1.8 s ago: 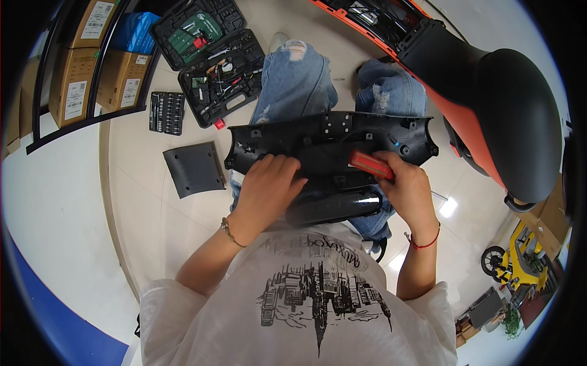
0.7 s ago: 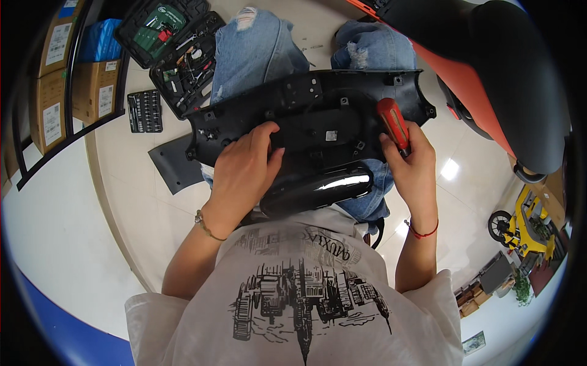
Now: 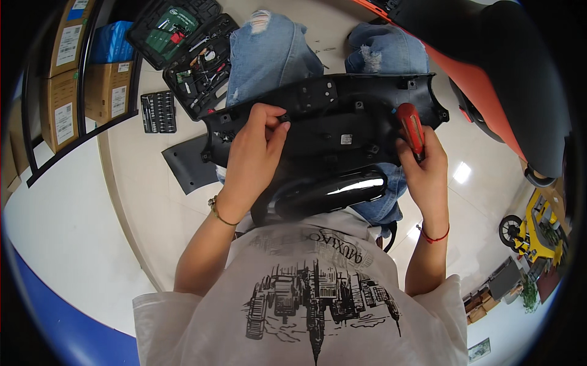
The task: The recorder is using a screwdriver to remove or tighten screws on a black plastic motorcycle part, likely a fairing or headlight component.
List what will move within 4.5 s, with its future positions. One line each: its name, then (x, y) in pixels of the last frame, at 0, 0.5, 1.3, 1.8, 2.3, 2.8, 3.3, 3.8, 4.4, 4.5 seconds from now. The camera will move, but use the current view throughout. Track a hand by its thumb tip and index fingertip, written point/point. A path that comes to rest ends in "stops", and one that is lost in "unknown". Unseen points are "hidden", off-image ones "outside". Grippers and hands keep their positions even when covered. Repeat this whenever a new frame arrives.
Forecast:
red-handled screwdriver: (412, 131) (412, 130) (403, 164) (312, 228) (384, 192) (487, 229) (484, 221) (478, 215) stops
left hand: (285, 127)/(278, 114) (234, 145)/(230, 135) (216, 147)/(213, 137) (237, 140)/(230, 130) (235, 143)/(230, 135) (316, 177)/(320, 168) (350, 179)/(355, 170) (350, 183)/(355, 173) (352, 188)/(358, 177) (353, 188)/(359, 176)
right hand: (402, 143)/(403, 132) (402, 142)/(405, 129) (398, 183)/(400, 153) (330, 234)/(320, 213) (375, 215)/(379, 194) (514, 252)/(518, 202) (510, 249)/(518, 204) (508, 238)/(512, 194) (506, 232)/(511, 196) (506, 231)/(510, 195)

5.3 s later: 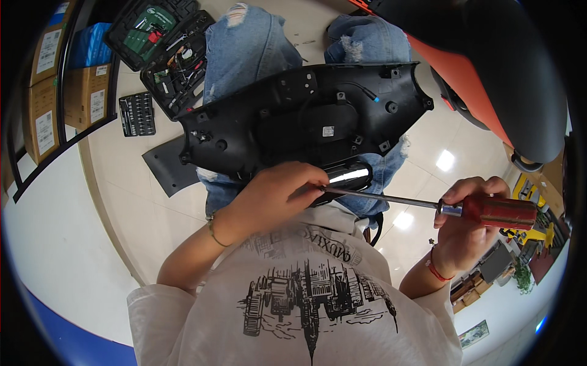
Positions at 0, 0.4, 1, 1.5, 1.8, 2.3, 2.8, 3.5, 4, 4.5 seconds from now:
red-handled screwdriver: (445, 209) (452, 230) (434, 222) (424, 216) (417, 221) (417, 216) (420, 216) stops
small dark screw: (323, 188) (359, 157) (363, 146) (361, 144) hidden hidden hidden hidden hidden hidden
left hand: (319, 194)/(323, 183) (355, 162)/(361, 153) (357, 150)/(364, 143) (355, 149)/(360, 141) (363, 182)/(359, 169) (408, 187)/(414, 206) (407, 179)/(422, 198) (404, 178)/(416, 195) stops
right hand: (479, 230)/(482, 184) (471, 287)/(496, 236) (435, 284)/(470, 234) (413, 266)/(456, 229) (392, 267)/(450, 242) (393, 273)/(465, 235) (435, 284)/(468, 274) (426, 283)/(470, 257) (427, 292)/(472, 259) (428, 294)/(471, 269)

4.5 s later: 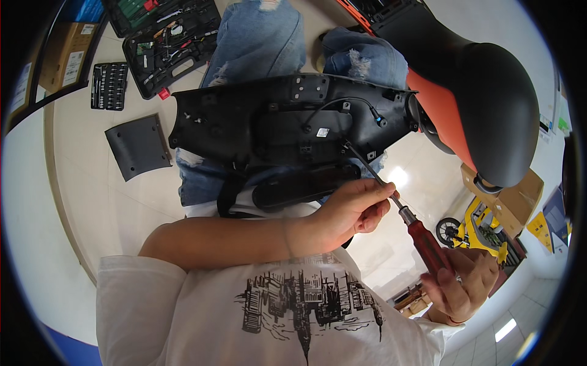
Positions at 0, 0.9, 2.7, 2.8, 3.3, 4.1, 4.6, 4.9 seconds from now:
right hand: (412, 283)/(450, 259) (416, 280)/(442, 256) (415, 291)/(454, 264) (417, 291)/(455, 263) (421, 281)/(457, 255) (416, 283)/(456, 251) (415, 284)/(454, 249) (414, 275)/(454, 246)

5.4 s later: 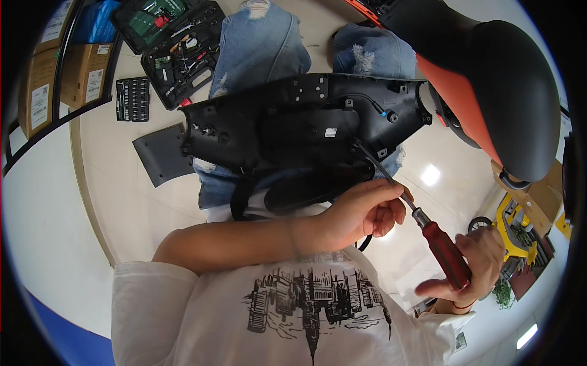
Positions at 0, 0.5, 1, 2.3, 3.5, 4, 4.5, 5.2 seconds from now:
red-handled screwdriver: (420, 217) (435, 223) (442, 225) (408, 224) (410, 221) (410, 220) (408, 218) (407, 216)
small dark screw: hidden hidden hidden (303, 156) (323, 151) stops
left hand: (396, 184)/(409, 203) (309, 199)/(314, 193) (194, 137)/(194, 130) (295, 160)/(295, 150) (308, 163)/(313, 157) (307, 161)/(310, 155) stops
right hand: (410, 286)/(461, 241) (426, 241)/(439, 219) (435, 245)/(449, 219) (392, 251)/(417, 224) (396, 242)/(418, 222) (396, 241)/(419, 222) (394, 237)/(416, 220) (395, 233)/(416, 217)

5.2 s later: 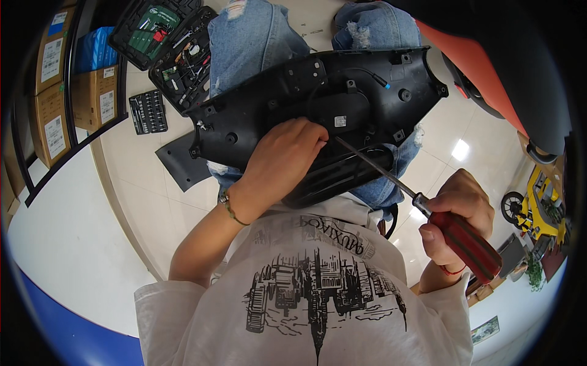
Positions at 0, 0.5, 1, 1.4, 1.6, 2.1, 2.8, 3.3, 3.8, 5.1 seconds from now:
red-handled screwdriver: (422, 203) (421, 201) (420, 201) (414, 216) (403, 222) (394, 219) (374, 227) (366, 225) (366, 227) (356, 229)
small dark screw: (331, 136) (332, 136) (333, 137) (334, 143) (332, 150) (330, 148) (332, 149) (329, 149) hidden hidden
left hand: (321, 146)/(321, 139) (322, 145)/(321, 140) (323, 150)/(324, 144) (321, 150)/(324, 145) (321, 150)/(325, 145) (323, 149)/(327, 145) (321, 150)/(324, 145) (318, 150)/(326, 141) (345, 198)/(348, 184) (346, 208)/(365, 183)
right hand: (409, 223)/(432, 204) (407, 223)/(431, 202) (404, 226)/(430, 203) (399, 241)/(425, 219) (386, 251)/(415, 226) (374, 244)/(404, 222) (354, 256)/(378, 230) (348, 250)/(378, 224) (339, 249)/(377, 226) (360, 307)/(379, 292)

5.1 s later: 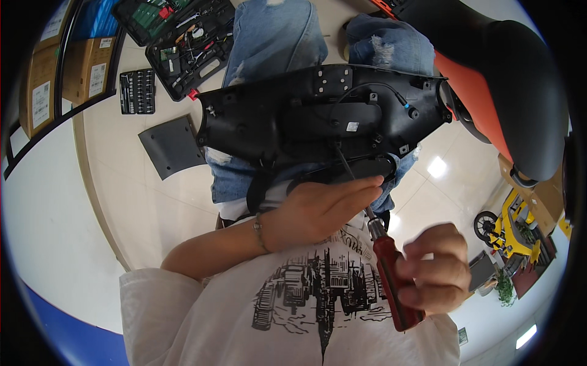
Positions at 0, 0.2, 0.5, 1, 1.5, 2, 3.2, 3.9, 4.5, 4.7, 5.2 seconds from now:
red-handled screwdriver: (377, 229) (378, 225) (385, 227) (393, 222) (390, 222) (392, 218) (393, 221) (388, 223) (394, 212) (394, 215) (394, 207)
left hand: (349, 210)/(373, 188) (358, 210)/(385, 187) (365, 217)/(395, 194) (378, 214)/(397, 188) (375, 211)/(396, 190) (206, 100)/(201, 84) (225, 96)/(228, 93) stops
right hand: (379, 300)/(400, 284) (383, 290)/(413, 295) (389, 292)/(399, 318) (407, 272)/(424, 265) (402, 271)/(424, 251) (403, 260)/(432, 255) (411, 263)/(434, 257) (398, 287)/(419, 272) (425, 264)/(427, 265) (405, 275)/(441, 245) (416, 251)/(435, 231)

